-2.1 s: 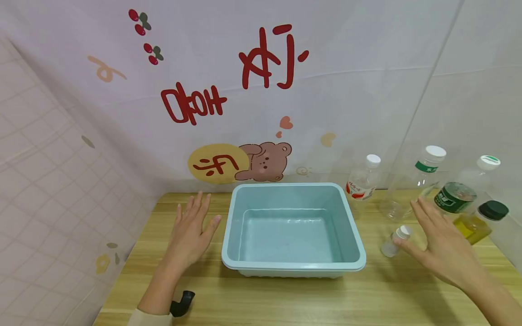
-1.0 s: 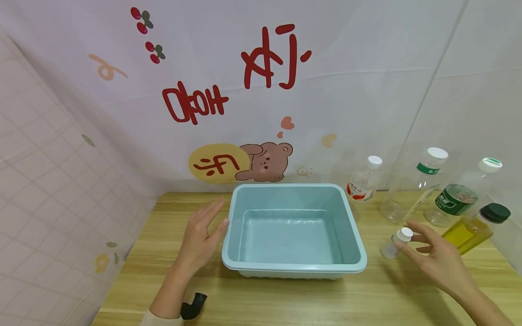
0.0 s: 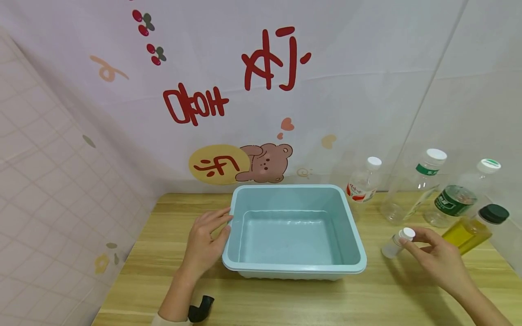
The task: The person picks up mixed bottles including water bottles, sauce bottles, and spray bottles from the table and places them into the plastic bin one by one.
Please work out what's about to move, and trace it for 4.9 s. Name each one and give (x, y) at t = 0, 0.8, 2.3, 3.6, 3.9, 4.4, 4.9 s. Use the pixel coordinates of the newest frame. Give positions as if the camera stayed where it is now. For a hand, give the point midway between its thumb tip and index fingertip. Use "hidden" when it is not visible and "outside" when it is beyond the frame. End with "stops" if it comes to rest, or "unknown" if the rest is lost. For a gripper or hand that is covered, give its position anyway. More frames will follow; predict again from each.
small clear bottle with white cap: (398, 244) (407, 224) (364, 180) (296, 167) (279, 166) (262, 176) (256, 189)
right hand: (405, 237) (419, 218) (374, 172) (298, 154) (279, 153) (261, 166) (254, 183)

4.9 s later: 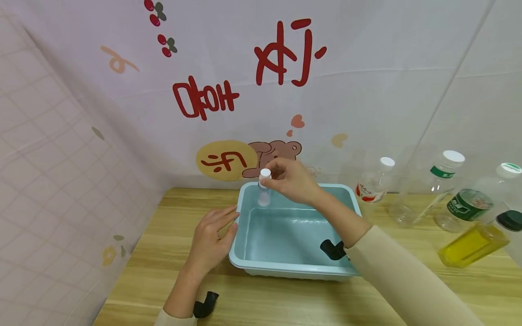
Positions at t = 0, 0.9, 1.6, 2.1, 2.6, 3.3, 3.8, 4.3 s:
small clear bottle with white cap: (265, 187) (259, 203) (261, 215) (263, 217) stops
right hand: (263, 181) (258, 197) (260, 210) (262, 213) (262, 212) (263, 195) (283, 190) (324, 189)

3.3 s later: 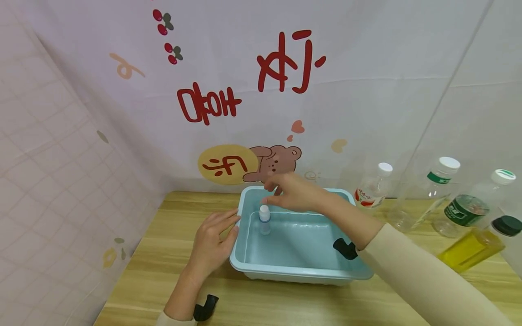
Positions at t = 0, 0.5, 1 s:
right hand: (264, 198) (284, 194) (323, 193)

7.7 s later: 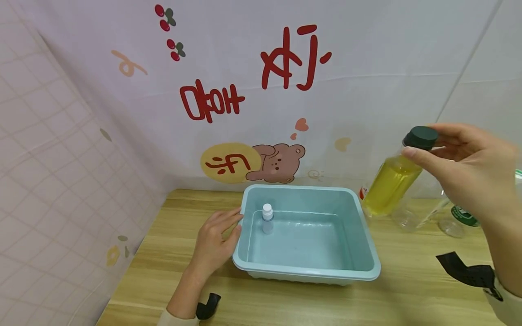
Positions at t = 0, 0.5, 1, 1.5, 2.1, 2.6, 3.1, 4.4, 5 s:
yellow bottle with dark green cap: (396, 177) (363, 170) (337, 168) (315, 171) (301, 187) (295, 197) (293, 205) (290, 213) (290, 214)
right hand: (416, 143) (376, 137) (345, 135) (317, 141) (298, 163) (293, 181) (292, 189) (289, 197) (305, 170)

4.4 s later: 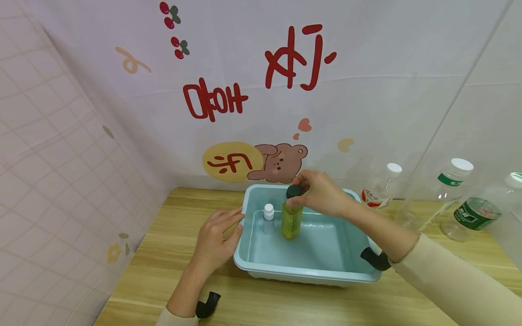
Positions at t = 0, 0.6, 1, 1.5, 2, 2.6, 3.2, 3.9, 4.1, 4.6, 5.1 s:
clear water bottle with red label: (377, 195) (377, 195) (377, 195) (377, 195) (377, 195) (377, 195) (380, 195) (384, 193) (388, 189) (398, 181) (404, 171)
right hand: (291, 197) (308, 171) (333, 159) (377, 164) (393, 169) (393, 169) (392, 173) (401, 170) (406, 165) (422, 150) (435, 132)

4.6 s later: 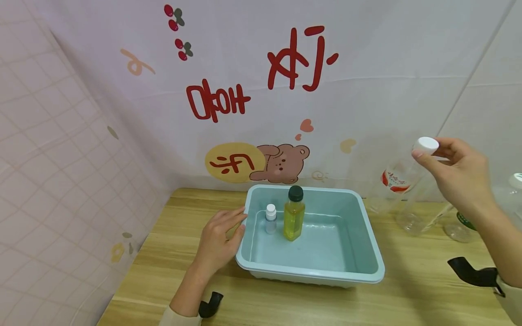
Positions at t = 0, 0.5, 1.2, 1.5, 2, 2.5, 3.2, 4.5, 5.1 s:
clear water bottle with red label: (397, 177) (403, 167) hidden hidden hidden (348, 198) (337, 210) (331, 217) (331, 216)
right hand: (424, 151) (437, 132) (423, 130) (404, 140) (378, 157) (357, 172) (341, 189) (336, 193) (338, 192)

